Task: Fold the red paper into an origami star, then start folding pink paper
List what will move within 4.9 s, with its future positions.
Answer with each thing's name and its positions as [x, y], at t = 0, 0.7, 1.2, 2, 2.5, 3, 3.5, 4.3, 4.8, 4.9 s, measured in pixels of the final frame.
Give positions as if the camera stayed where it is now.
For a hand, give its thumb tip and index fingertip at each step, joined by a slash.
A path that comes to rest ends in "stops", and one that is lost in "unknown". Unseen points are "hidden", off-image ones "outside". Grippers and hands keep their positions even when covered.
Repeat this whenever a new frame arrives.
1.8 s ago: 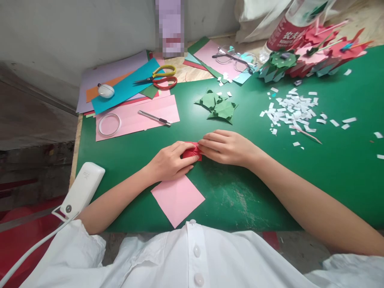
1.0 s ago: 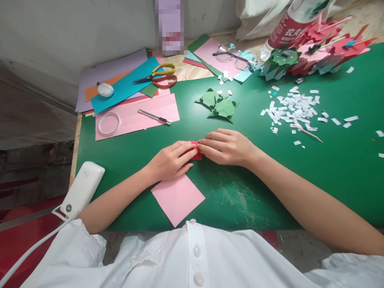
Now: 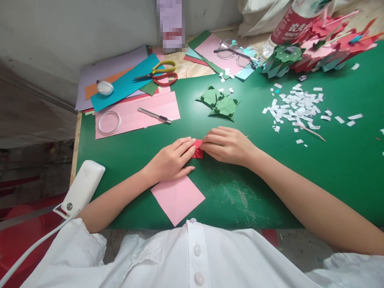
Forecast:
left hand: [194, 165]/[197, 147] [193, 162]/[198, 148] [193, 160]/[198, 148] [193, 160]/[196, 150] [189, 156]/[196, 150] stops
right hand: [202, 146]/[203, 150] [200, 141]/[201, 146] [200, 142]/[201, 146] [202, 139]/[202, 139] [198, 148]/[203, 149] [199, 148]/[202, 145] [200, 146]/[203, 147] [199, 147]/[204, 158] [196, 152]/[207, 161] [197, 153]/[207, 161]

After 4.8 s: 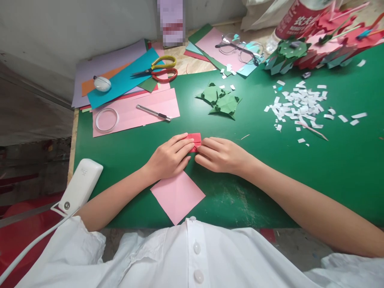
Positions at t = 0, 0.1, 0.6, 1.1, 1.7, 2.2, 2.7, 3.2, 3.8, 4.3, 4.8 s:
left hand: [188, 155]/[197, 144] [188, 155]/[196, 144] [189, 153]/[195, 146] [190, 152]/[194, 147] [190, 152]/[193, 147] [190, 153]/[193, 146] [190, 155]/[198, 148] [190, 158]/[200, 153] [191, 157]/[197, 150] stops
right hand: [196, 151]/[206, 160] [197, 152]/[207, 160] [198, 153]/[208, 161] [204, 151]/[210, 157] [201, 152]/[209, 157] [205, 155]/[216, 160] [204, 143]/[204, 144] [206, 145]/[204, 148] [203, 143]/[203, 147] [203, 142]/[204, 146] [201, 140]/[204, 143]

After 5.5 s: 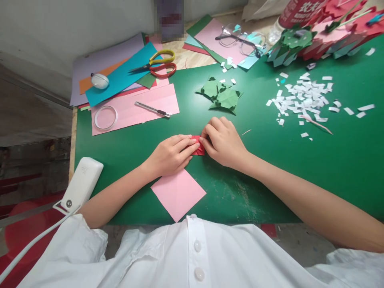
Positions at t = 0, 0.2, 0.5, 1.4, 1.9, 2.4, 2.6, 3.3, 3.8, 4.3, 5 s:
red origami paper: [197, 146] [198, 146] [197, 147] [193, 141] stops
right hand: [201, 135]/[204, 139] [199, 136]/[204, 138] [200, 136]/[205, 135] [198, 140]/[204, 140] [201, 139]/[203, 142] [200, 142]/[204, 148] [201, 146]/[205, 152] [200, 144]/[204, 150] [200, 144]/[202, 147] [204, 143]/[198, 145] [208, 145]/[206, 148]

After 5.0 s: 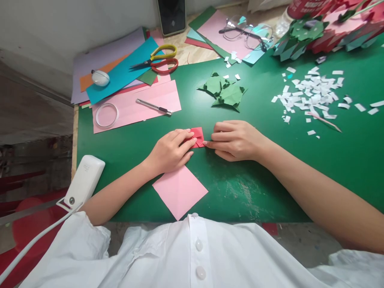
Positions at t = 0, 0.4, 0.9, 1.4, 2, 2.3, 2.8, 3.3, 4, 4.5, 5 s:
red origami paper: [196, 138] [195, 138] [195, 138] [196, 144] [199, 146] stops
left hand: [191, 149]/[196, 141] [191, 150]/[198, 142] [191, 150]/[198, 143] [192, 154]/[200, 151] [193, 155]/[199, 150] [192, 153]/[201, 145] stops
right hand: [210, 143]/[208, 146] [213, 145]/[205, 145] [213, 141]/[209, 143] [205, 143]/[201, 138] [209, 143]/[207, 145] [206, 142]/[206, 144] [203, 137]/[205, 142] [203, 136]/[205, 141] [201, 136]/[204, 137] [200, 137]/[204, 133] [204, 136]/[205, 136]

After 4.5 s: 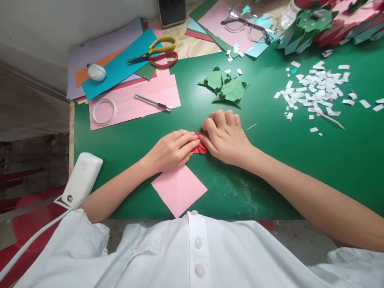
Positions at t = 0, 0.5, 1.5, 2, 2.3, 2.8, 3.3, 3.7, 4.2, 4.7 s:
red origami paper: [199, 144] [199, 144] [194, 137] stops
right hand: [200, 134]/[204, 130] [204, 133]/[205, 133] [203, 137]/[204, 138] [201, 139]/[206, 145] [201, 140]/[205, 143] [202, 140]/[205, 142] [202, 141]/[206, 143] [203, 140]/[207, 143] [208, 139]/[202, 144] [210, 141]/[206, 144]

